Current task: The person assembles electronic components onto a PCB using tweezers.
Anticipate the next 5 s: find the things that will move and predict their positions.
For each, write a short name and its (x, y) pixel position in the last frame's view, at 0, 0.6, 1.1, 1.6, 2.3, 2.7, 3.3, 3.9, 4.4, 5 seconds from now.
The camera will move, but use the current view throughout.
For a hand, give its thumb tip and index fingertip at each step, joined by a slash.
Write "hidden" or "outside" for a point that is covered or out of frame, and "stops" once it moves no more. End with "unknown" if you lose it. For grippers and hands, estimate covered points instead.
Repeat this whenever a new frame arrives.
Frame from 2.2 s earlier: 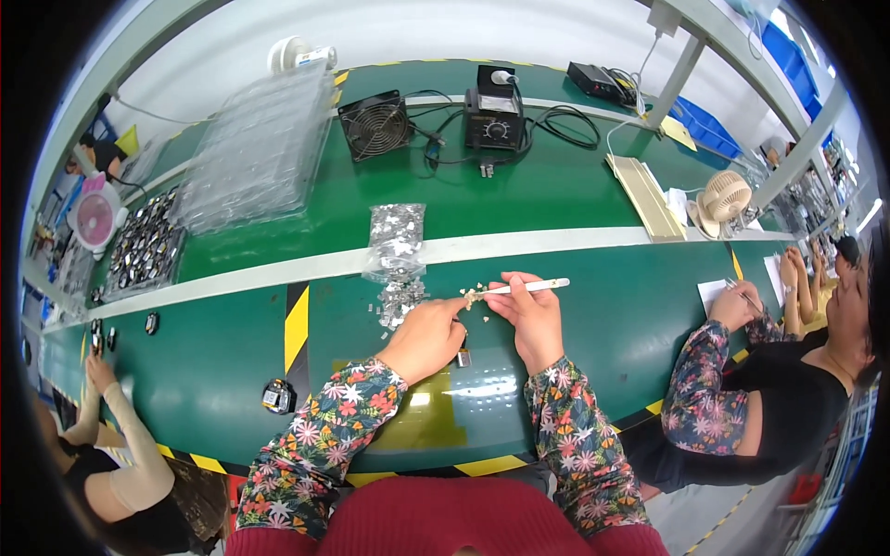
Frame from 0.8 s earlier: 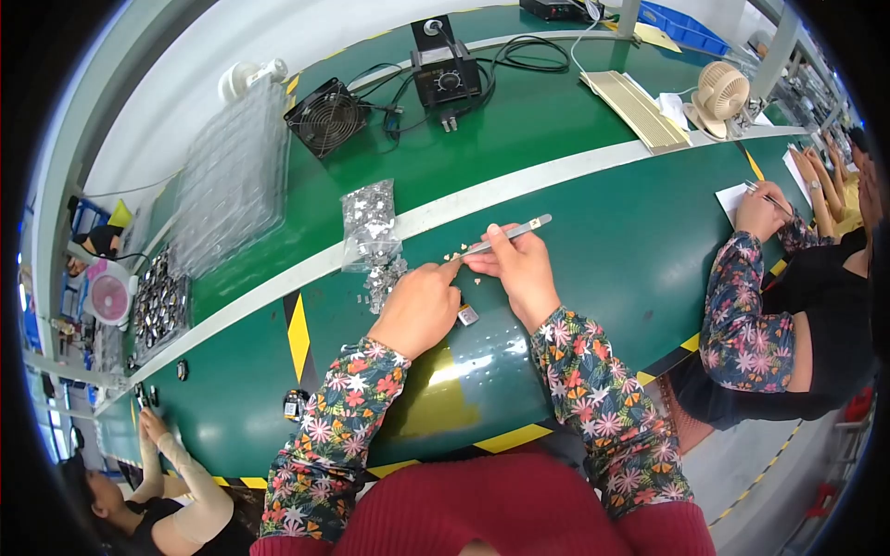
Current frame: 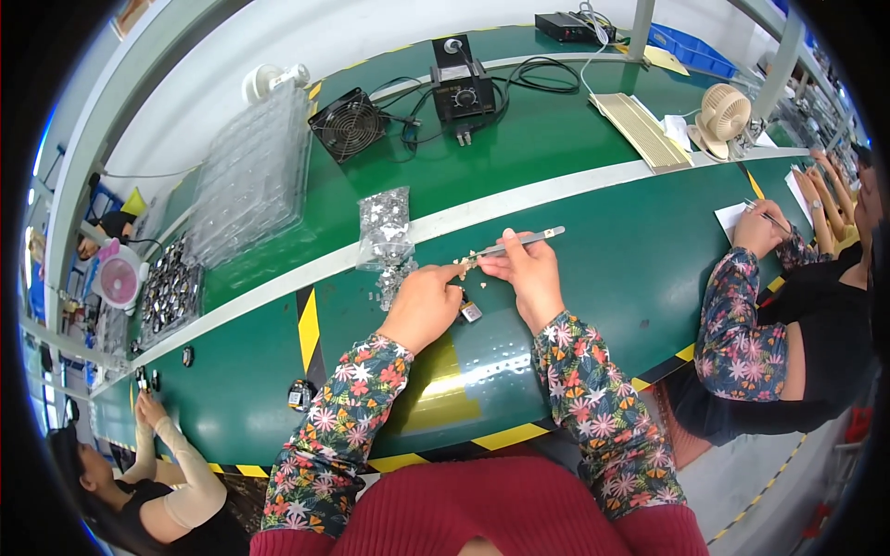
metal tweezers: (520, 242) (513, 241) (523, 237) (535, 229) (538, 321) (433, 295) (432, 301) (432, 299) (427, 302) (430, 307)
round black PCB assembly with battery: (464, 304) (464, 304) (464, 304) (418, 327) (418, 370) (424, 378) (424, 377) (417, 373) (412, 365) (406, 359)
left hand: (458, 287)/(466, 269) (459, 288)/(469, 269) (459, 284)/(470, 267) (418, 327)/(427, 302) (429, 370)/(442, 342) (433, 375)/(435, 352) (432, 366)/(443, 351) (424, 364)/(432, 349) (419, 360)/(426, 339) (412, 356)/(421, 336)
right hand: (516, 229)/(505, 241) (508, 231)/(498, 243) (522, 225)/(509, 239) (527, 221)/(524, 223) (525, 311)/(517, 318) (429, 303)/(429, 295) stops

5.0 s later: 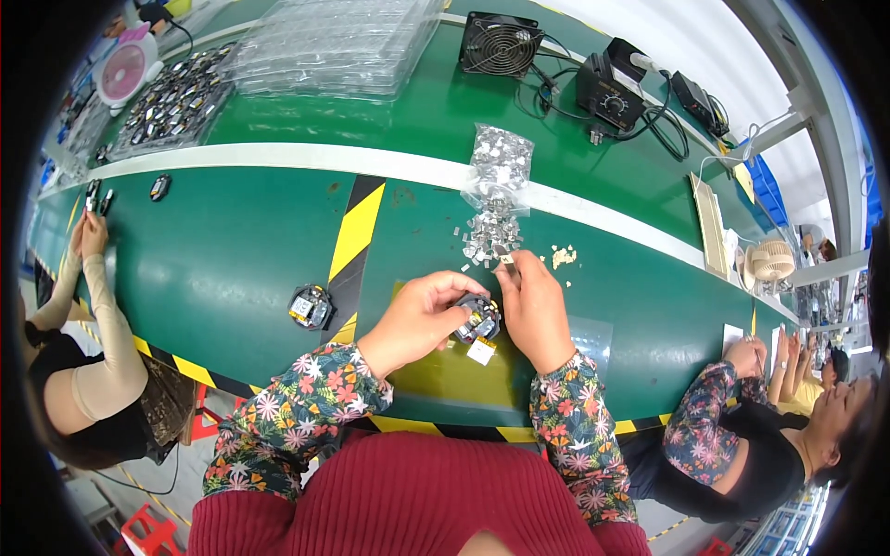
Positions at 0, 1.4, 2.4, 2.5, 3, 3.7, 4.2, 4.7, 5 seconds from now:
metal tweezers: (513, 272) (489, 299) (497, 301) (502, 290) (565, 254) (580, 403) (575, 402) (575, 377) (567, 373)
round black PCB assembly with battery: (476, 318) (465, 316) (468, 315) (470, 315) (472, 318) (474, 401) (475, 402) (479, 397) (480, 396)
left hand: (475, 315)/(492, 298) (469, 304)/(479, 289) (472, 309)/(478, 290) (472, 310)/(480, 292) (478, 306)/(490, 291) (491, 394)/(502, 391) (494, 395)/(504, 392) (480, 393)/(505, 387) (476, 395)/(506, 387)
right hand: (512, 276)/(517, 266) (489, 300)/(495, 290) (489, 303)/(498, 294) (486, 305)/(499, 294) (554, 272)/(538, 276) (564, 402)/(560, 394) (559, 398)/(556, 387) (563, 379)/(571, 364) (547, 380)/(557, 364)

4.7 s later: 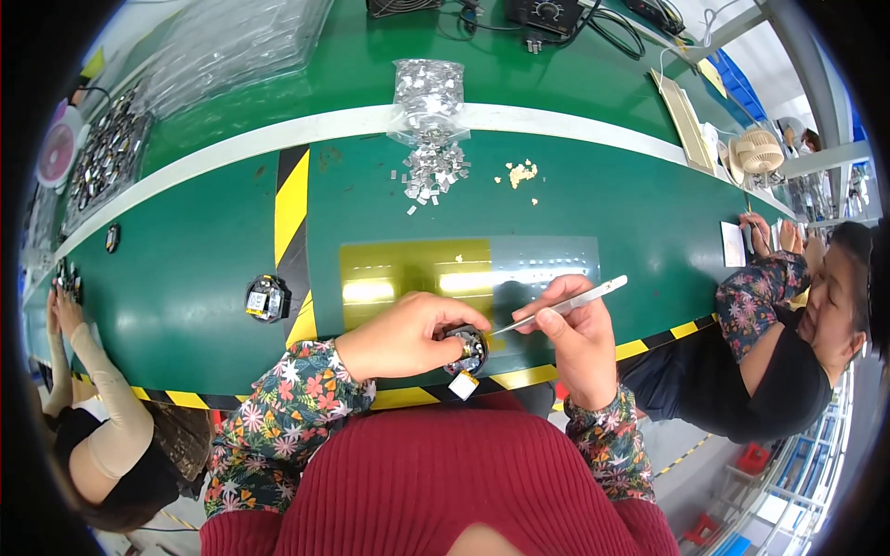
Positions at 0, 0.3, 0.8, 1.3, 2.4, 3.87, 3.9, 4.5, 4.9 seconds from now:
metal tweezers: (562, 306) (552, 303) (551, 303) (549, 302) (492, 368) (495, 325) (495, 325) (557, 277) (577, 278)
round black PCB assembly with battery: (464, 349) (465, 348) (463, 350) (463, 350) (459, 337) (454, 323) (454, 323) (517, 284) (535, 282)
left hand: (463, 344)/(490, 332) (459, 347)/(490, 332) (474, 351)/(491, 334) (477, 344)/(490, 333) (468, 329)/(486, 319) (469, 310)/(476, 300) (468, 310)/(476, 299) (465, 294)/(479, 255) (464, 290)/(477, 256)
right hand: (549, 311)/(554, 291) (531, 315)/(538, 295) unknown

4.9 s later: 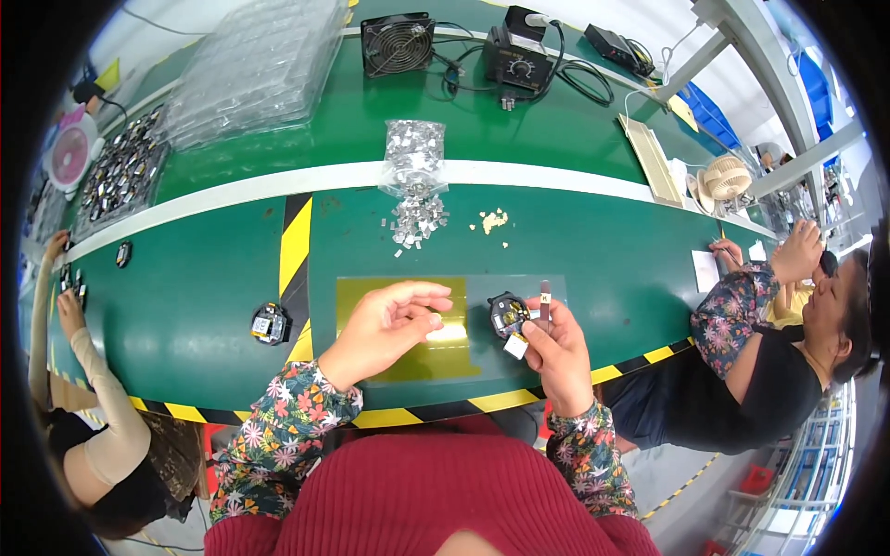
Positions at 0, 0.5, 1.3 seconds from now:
metal tweezers: (545, 310) (507, 336) (495, 343)
round black PCB assembly with battery: (508, 316) (465, 343) (463, 360)
left hand: (443, 320)/(454, 292) (470, 333)/(482, 319) (459, 345)/(462, 336)
right hand: (532, 325)/(532, 304) (494, 348)/(498, 320) (482, 357)/(488, 331)

